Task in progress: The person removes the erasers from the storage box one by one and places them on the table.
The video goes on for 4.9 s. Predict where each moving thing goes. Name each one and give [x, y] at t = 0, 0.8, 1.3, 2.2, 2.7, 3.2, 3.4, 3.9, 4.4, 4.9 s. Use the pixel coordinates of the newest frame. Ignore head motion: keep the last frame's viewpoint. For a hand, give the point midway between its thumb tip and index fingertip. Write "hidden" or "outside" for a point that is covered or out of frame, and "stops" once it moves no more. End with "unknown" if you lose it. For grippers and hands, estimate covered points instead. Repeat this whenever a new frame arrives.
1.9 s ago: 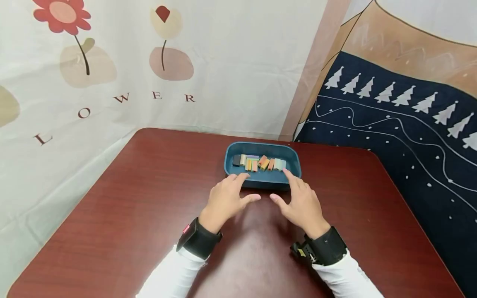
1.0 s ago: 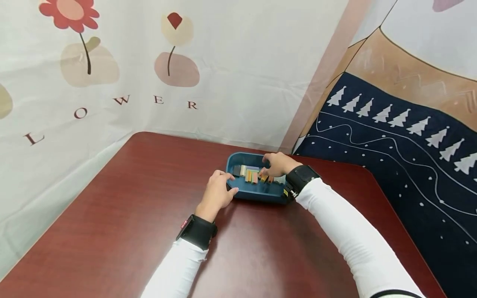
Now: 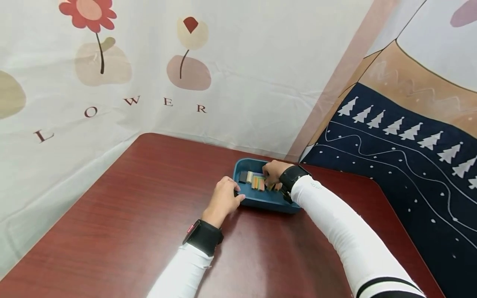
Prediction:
coral and green eraser: hidden [267, 178] [269, 178] [267, 199] [259, 214] [249, 221] [246, 223] [244, 227] stops
right hand: [266, 183] [267, 183] [269, 181] [265, 199] [258, 216] [247, 224] [246, 229] [244, 232] [244, 231] [249, 213]

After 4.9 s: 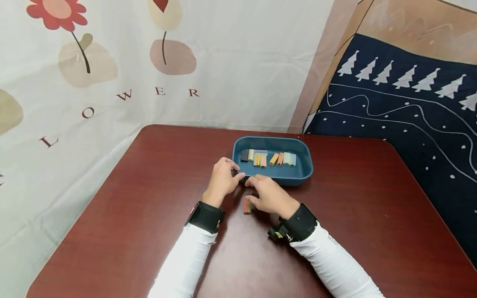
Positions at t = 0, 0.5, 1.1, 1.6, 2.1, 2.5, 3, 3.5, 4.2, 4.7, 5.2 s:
right hand: [247, 194] [251, 164] [261, 156] [264, 164] [263, 165] [263, 165] [264, 168] [265, 168] [267, 160] [270, 158] [268, 170]

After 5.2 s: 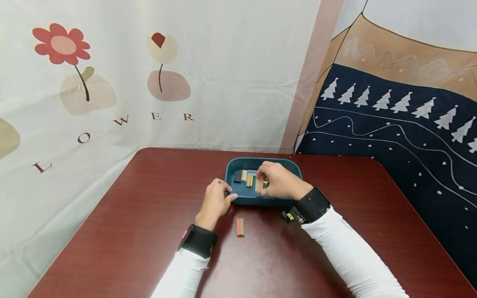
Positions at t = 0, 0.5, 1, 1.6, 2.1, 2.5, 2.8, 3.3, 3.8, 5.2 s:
peach and mint eraser: [259, 185] [256, 201] [255, 215] [252, 225] stops
right hand: [259, 187] [256, 206] [254, 220] [252, 228] [252, 225] [252, 211] [255, 192] [263, 168] [266, 170] [267, 182]

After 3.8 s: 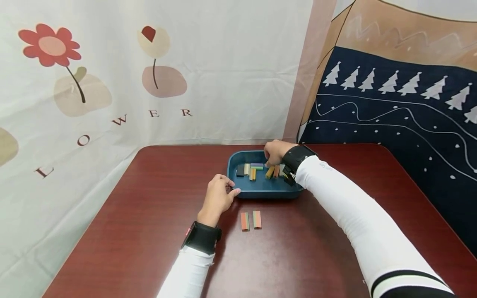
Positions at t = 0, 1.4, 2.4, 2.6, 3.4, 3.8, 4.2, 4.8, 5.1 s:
yellow and green eraser: [270, 172] hidden [266, 168] [265, 166] [261, 183] [266, 196] [266, 206] [267, 214] [268, 216]
right hand: [268, 164] [270, 176] [265, 170] [264, 169] [262, 185] [266, 199] [268, 211] [268, 218] [270, 222]

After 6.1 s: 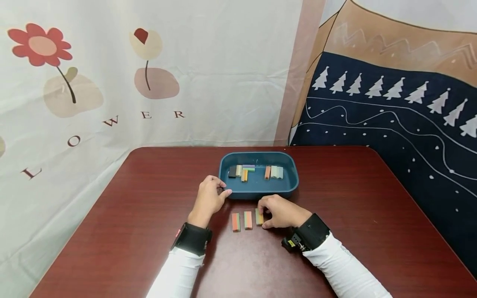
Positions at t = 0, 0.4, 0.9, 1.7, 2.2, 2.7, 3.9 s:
right hand: [262, 223] [261, 221] [260, 197] [265, 169] [268, 178] [267, 178] [262, 179]

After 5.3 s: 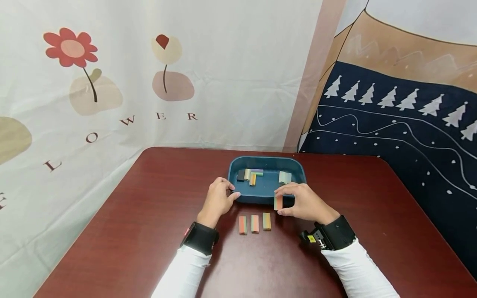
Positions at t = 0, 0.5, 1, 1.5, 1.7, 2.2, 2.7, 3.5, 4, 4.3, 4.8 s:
salmon and green eraser: [278, 202] [279, 209] [278, 218] stops
right hand: [278, 206] [280, 215] [278, 224] [279, 225] [279, 225] [279, 224] [282, 200] [277, 166] [284, 176] stops

